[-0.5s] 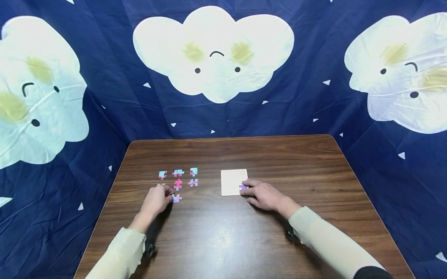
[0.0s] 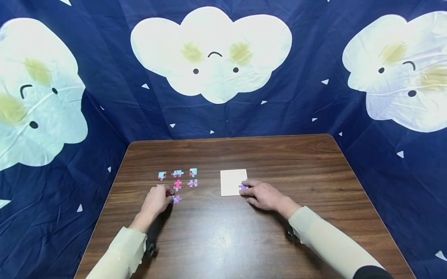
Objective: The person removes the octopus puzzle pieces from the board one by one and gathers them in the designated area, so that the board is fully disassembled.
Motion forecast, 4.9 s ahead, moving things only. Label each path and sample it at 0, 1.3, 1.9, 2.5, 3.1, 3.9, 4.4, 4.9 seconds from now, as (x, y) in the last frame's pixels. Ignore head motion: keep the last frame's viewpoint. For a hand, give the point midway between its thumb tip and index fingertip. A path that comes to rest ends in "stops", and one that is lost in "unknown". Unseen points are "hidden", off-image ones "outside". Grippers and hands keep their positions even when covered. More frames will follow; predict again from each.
left hand: (165, 198) (212, 182) (231, 183) (235, 187) (236, 186) (235, 185) (234, 182) (231, 183)

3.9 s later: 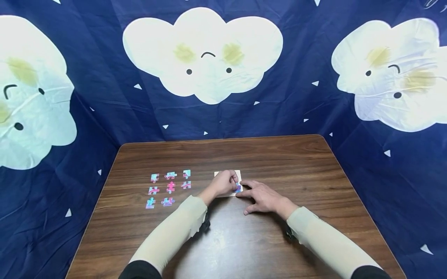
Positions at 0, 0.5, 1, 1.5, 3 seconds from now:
purple corner puzzle piece: (238, 188) (236, 186) (233, 187) (219, 188) (187, 197)
left hand: (229, 186) (229, 183) (225, 183) (210, 185) (178, 195)

